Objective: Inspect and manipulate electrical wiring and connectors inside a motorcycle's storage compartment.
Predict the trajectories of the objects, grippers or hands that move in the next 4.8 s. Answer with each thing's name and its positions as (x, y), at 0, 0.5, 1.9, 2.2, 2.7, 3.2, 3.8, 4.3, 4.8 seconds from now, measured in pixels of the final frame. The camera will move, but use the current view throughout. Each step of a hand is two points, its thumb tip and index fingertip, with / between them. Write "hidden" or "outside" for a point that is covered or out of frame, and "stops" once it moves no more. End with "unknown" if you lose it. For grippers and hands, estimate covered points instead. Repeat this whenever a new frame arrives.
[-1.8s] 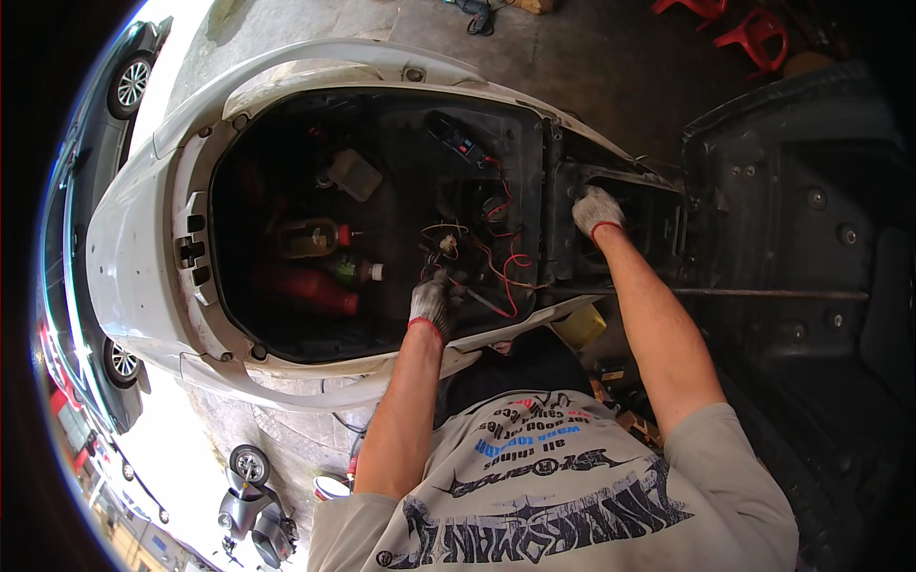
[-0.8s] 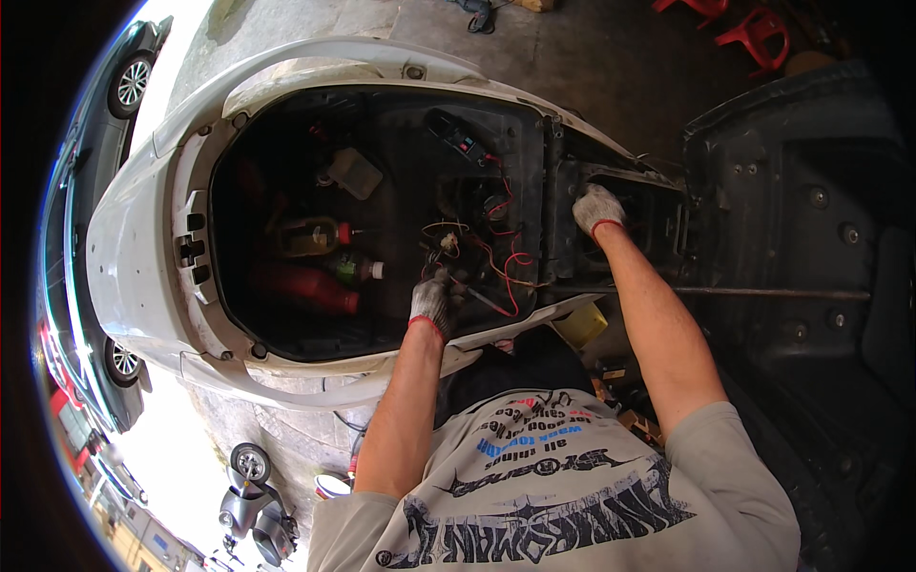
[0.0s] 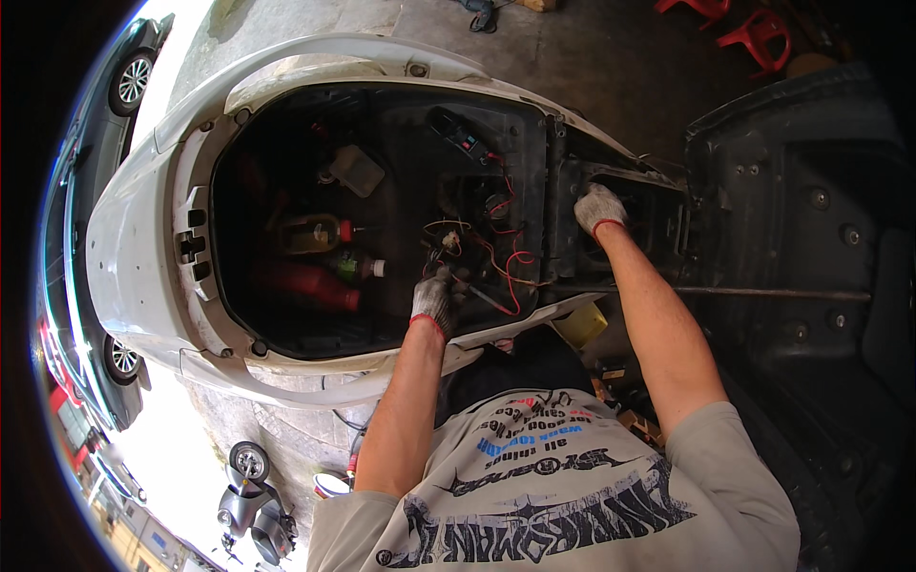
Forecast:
red-tipped multimeter probe: (485, 297) (485, 297) (486, 238) (477, 240) (481, 242) (480, 261) stops
right hand: (587, 212)/(587, 210) (587, 211)/(587, 205) (480, 246)/(483, 229) (468, 254)/(472, 237) (469, 255)/(475, 242) (473, 276)/(480, 259) stops

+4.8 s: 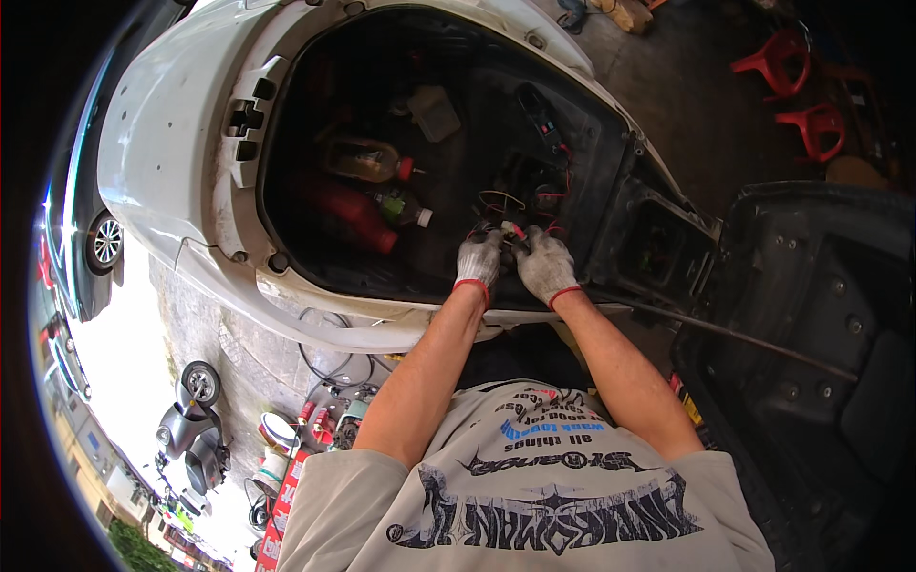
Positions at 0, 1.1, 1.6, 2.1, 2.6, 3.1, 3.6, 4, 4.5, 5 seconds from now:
red-tipped multimeter probe: (521, 237) (518, 242) (545, 234) (532, 228) (543, 226) (554, 229) (559, 233) (555, 238) (544, 248) (555, 231)
wiring harness with white connector and relay: (507, 229) (506, 232) (499, 224) (508, 228) (517, 226) (527, 225) (533, 227) (529, 230) (522, 240) (525, 244)
right hand: (517, 248)/(526, 235) (510, 249)/(521, 238) (531, 240)/(530, 245) (513, 237)/(511, 239) (523, 236)/(522, 238) (532, 236)/(531, 237) (537, 242)/(535, 239) (532, 249)/(532, 246) (523, 259)/(523, 259) (536, 236)/(528, 230)

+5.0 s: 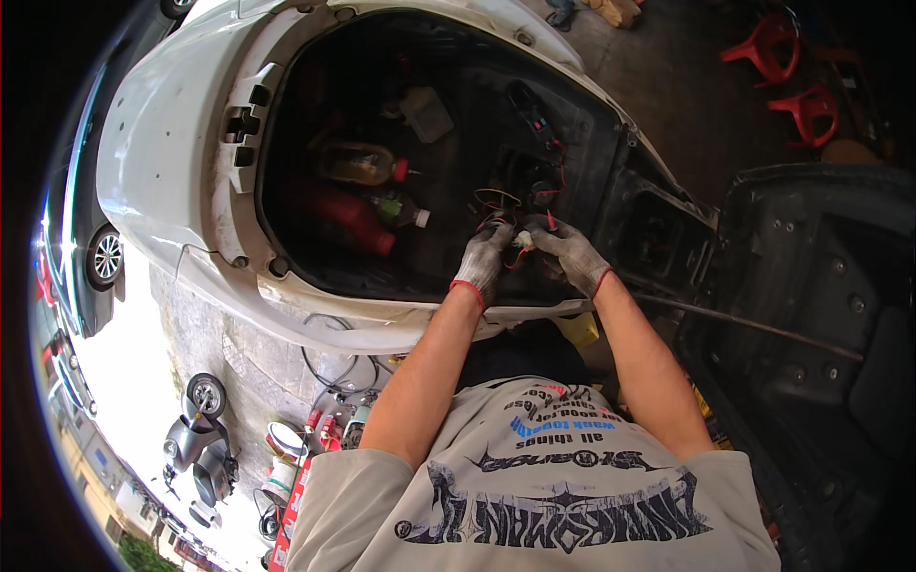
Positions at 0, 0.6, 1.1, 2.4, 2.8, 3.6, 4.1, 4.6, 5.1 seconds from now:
red-tipped multimeter probe: (552, 226) (555, 259) (557, 260) (560, 260) (561, 262) (569, 257) (575, 249) stops
wiring harness with white connector and relay: (524, 240) (532, 252) (535, 255) (536, 265) (537, 265) (539, 261) (541, 257) stops
left hand: (508, 225)/(517, 227) (509, 221)/(520, 224) (524, 232)/(528, 233) (529, 240)/(534, 243) (521, 234)/(532, 239) stops
right hand: (534, 232)/(526, 226) (538, 272)/(546, 235) (545, 266)/(551, 237) (539, 293)/(551, 249) (536, 294)/(551, 250) (541, 284)/(549, 251) (555, 271)/(550, 246) stops

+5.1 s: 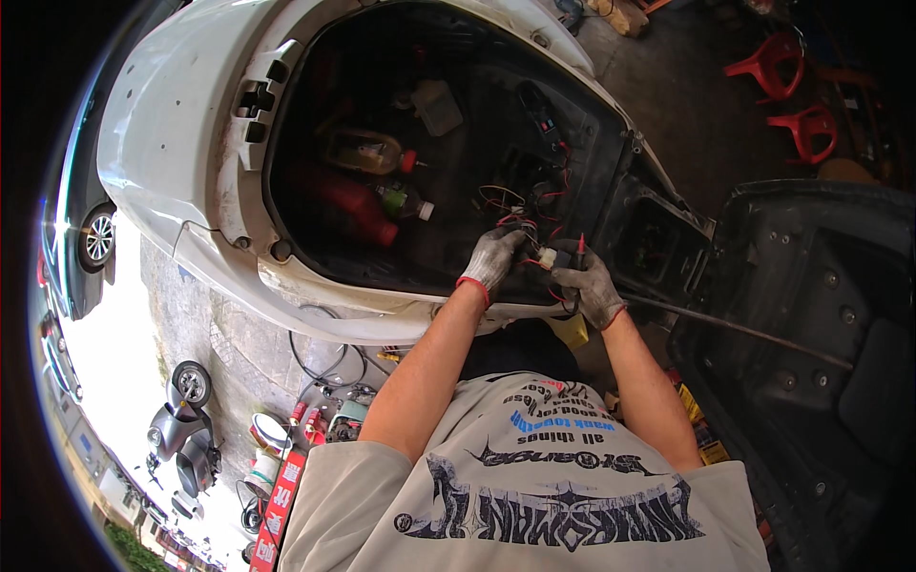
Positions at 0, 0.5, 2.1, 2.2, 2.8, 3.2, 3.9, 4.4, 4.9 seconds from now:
red-tipped multimeter probe: (581, 250) (588, 249) (579, 254) (580, 254) (590, 215) (594, 204) (599, 208) stops
wiring harness with white connector and relay: (547, 257) (552, 255) (547, 259) (547, 259) (554, 220) (556, 210) (562, 217) stops
left hand: (521, 231)/(529, 232) (516, 229)/(528, 231) (510, 222)/(524, 221) (510, 222)/(524, 221) (498, 222)/(508, 216) (455, 208)/(460, 202) (466, 206)/(473, 202) (475, 208)/(482, 203) (502, 228)/(504, 223)
right hand: (559, 275)/(555, 249) (561, 272)/(562, 245) (556, 279)/(555, 250) (556, 279)/(555, 250) (564, 239)/(564, 214) (567, 222)/(567, 201) (574, 228)/(572, 208) stops

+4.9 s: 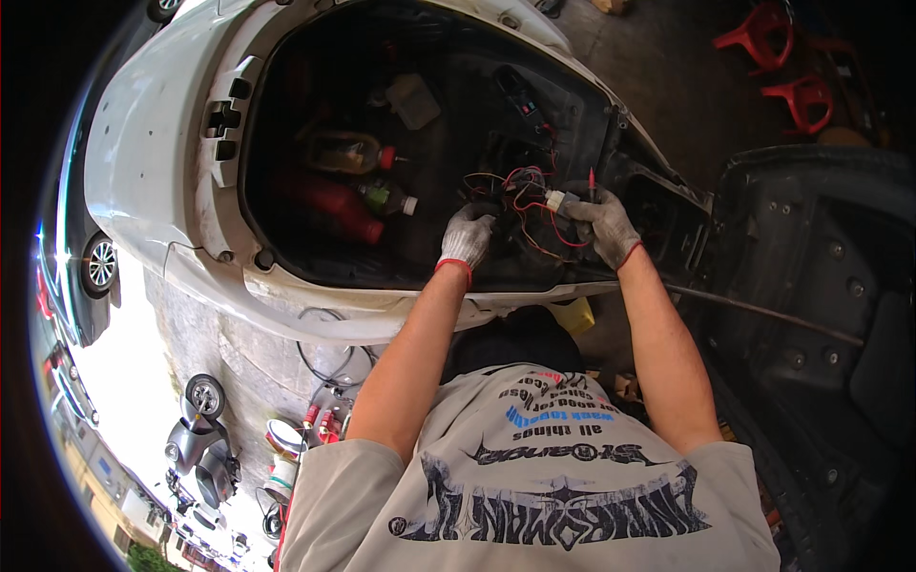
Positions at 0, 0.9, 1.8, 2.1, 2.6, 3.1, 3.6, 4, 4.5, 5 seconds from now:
red-tipped multimeter probe: (593, 187) (600, 196) (597, 204) (595, 203) (595, 202) (596, 204) (593, 205) (590, 206) (582, 210) (580, 205)
wiring harness with white connector and relay: (554, 200) (558, 210) (559, 221) (556, 221) (556, 221) (559, 223) (556, 223) (556, 224) (552, 226) (554, 213)
left hand: (490, 216)/(493, 211) (518, 231)/(514, 232) (527, 226)/(518, 229) (522, 225)/(512, 227) (524, 224)/(515, 225) (522, 224)/(516, 225) (527, 208)/(529, 212) (521, 200)/(534, 200) stops
right hand: (569, 209)/(567, 191) (578, 216)/(574, 196) (577, 227)/(569, 203) (575, 228)/(568, 203) (576, 229)/(569, 203) (575, 230)/(570, 203) (575, 231)/(565, 208) (573, 227)/(556, 211) (567, 229)/(556, 214) (557, 226)/(558, 203)

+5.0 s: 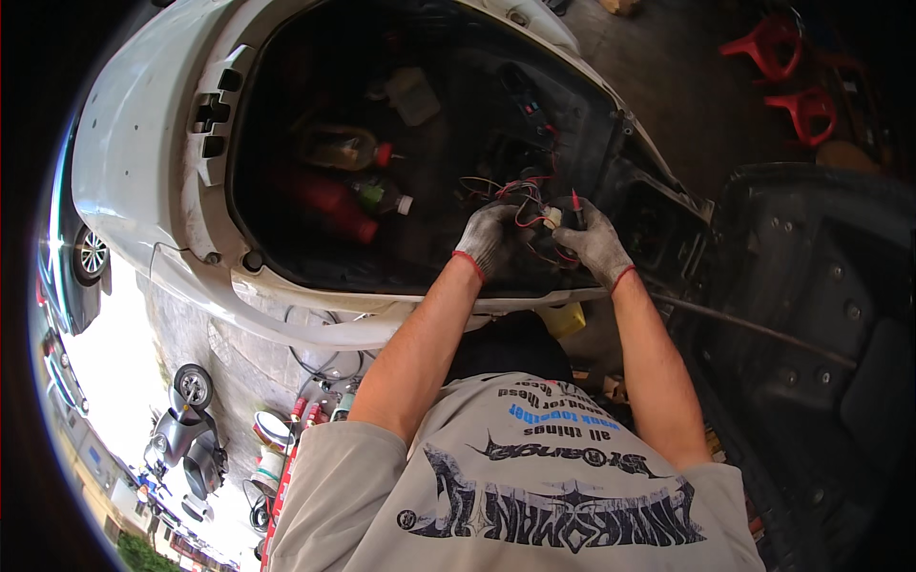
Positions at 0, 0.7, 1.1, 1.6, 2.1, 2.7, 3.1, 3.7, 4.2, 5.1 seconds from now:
red-tipped multimeter probe: (578, 210) (592, 190) (591, 183) (581, 191) (516, 198) (576, 199) (621, 216) (669, 254) (666, 258) (542, 248)
wiring harness with white connector and relay: (551, 217) (559, 195) (558, 189) (542, 200) (501, 216) hidden hidden (429, 228) (446, 211) (446, 211)
left hand: (515, 207)/(527, 202) (513, 228)/(514, 217) (489, 219)/(486, 212) (486, 219)/(485, 209) (490, 239)/(493, 183) (441, 223)/(409, 205) (428, 225)/(399, 217) (481, 227)/(474, 216) (503, 225)/(505, 218) (496, 252)/(504, 233)
right hand: (553, 232)/(556, 207) (570, 207)/(586, 181) (571, 201)/(588, 177) (551, 206)/(557, 194) (506, 226)/(519, 183) (557, 211)/(565, 199) (597, 226)/(592, 216) (648, 254)/(645, 243) (644, 260)/(639, 249) (549, 260)/(544, 242)

